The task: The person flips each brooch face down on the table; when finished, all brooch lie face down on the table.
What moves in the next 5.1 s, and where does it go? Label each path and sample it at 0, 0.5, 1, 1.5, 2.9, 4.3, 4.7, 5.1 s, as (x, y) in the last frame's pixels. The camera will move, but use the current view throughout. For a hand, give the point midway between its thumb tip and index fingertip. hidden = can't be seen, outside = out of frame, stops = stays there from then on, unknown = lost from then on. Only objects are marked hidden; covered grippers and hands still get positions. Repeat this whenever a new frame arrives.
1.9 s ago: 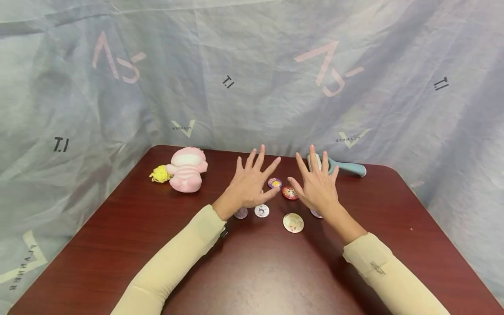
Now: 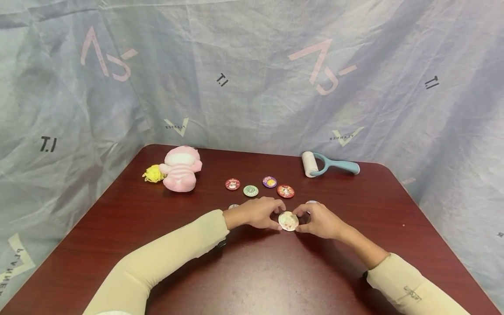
large pale yellow brooch: (288, 221) (288, 222) (287, 222) (287, 222) (285, 213) (288, 202) (289, 201) (291, 199)
left hand: (286, 220) (287, 222) (287, 222) (286, 222) (283, 212) (286, 200) stops
right hand: (297, 224) (295, 224) (294, 226) (295, 221) (294, 214) (298, 201) stops

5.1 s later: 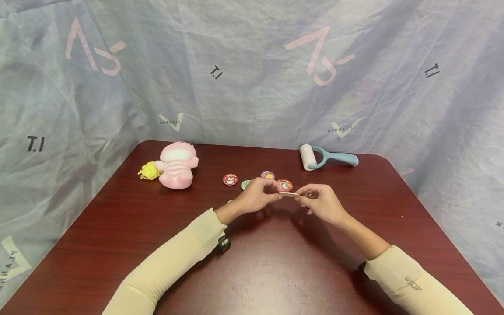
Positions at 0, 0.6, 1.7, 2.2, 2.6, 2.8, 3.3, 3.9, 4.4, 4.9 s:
large pale yellow brooch: (289, 194) (290, 196) (285, 201) (284, 206) (285, 207) (285, 207) stops
left hand: (284, 196) (286, 199) (283, 200) (282, 206) (284, 206) (284, 206) (284, 207) (283, 207) (283, 205) (276, 200)
right hand: (298, 198) (299, 200) (294, 203) (294, 207) (293, 209) (293, 210) (294, 209) (295, 207) (295, 206) (291, 204)

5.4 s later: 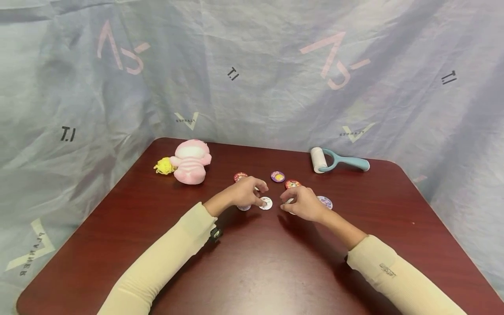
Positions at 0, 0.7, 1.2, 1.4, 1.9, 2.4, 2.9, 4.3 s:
small white picture brooch: (265, 203) (265, 203) (265, 203) (265, 203) (265, 204) (269, 198) (271, 196) (272, 193)
right hand: (284, 203) (274, 204) (271, 205) (271, 205) (271, 204) (276, 199) (279, 197) (280, 194)

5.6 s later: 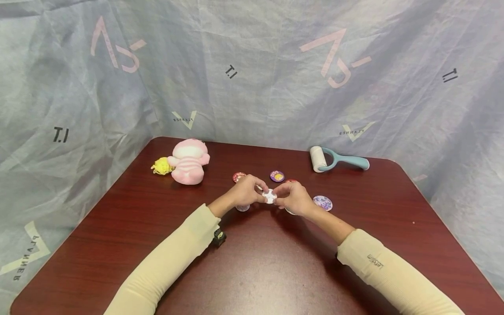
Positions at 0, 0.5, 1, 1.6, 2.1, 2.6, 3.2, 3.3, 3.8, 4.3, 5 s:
left hand: (270, 198) (269, 203) (268, 203) (268, 203) (269, 204) (270, 203) (269, 202) (269, 201) (265, 199) (244, 197) (240, 200)
right hand: (276, 198) (276, 203) (275, 204) (276, 203) (277, 203) (277, 203) (277, 203) (276, 203) (273, 201) (264, 202) (252, 205)

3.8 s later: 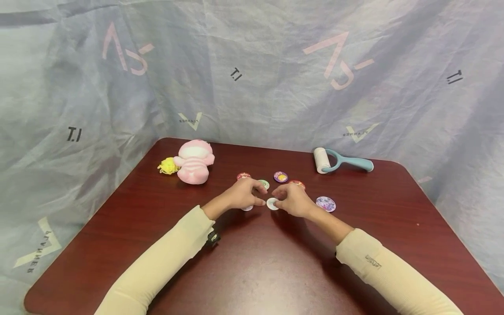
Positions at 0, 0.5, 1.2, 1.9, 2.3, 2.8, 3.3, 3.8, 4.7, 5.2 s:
small mauve brooch: (247, 207) (247, 207) (247, 207) (246, 205) (247, 205) (247, 207) (248, 203) (250, 200) (250, 195) (252, 195)
left hand: (268, 199) (248, 196) (244, 200) (245, 204) (246, 205) (244, 205) (247, 202) (249, 198) stops
right hand: (276, 201) (267, 202) (256, 205) (253, 207) (254, 207) (254, 208) (254, 204) (256, 201) stops

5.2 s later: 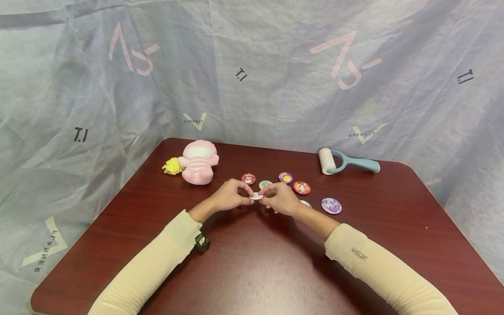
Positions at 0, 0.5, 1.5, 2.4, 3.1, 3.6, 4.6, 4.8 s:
small mauve brooch: (257, 196) (256, 198) (254, 204) (254, 205) stops
left hand: (256, 199) (256, 199) (252, 205) (253, 206) (253, 207) (252, 207) (259, 191) (261, 189)
right hand: (263, 199) (263, 197) (260, 205) (260, 206) (261, 207) (260, 208) (268, 196) (271, 191)

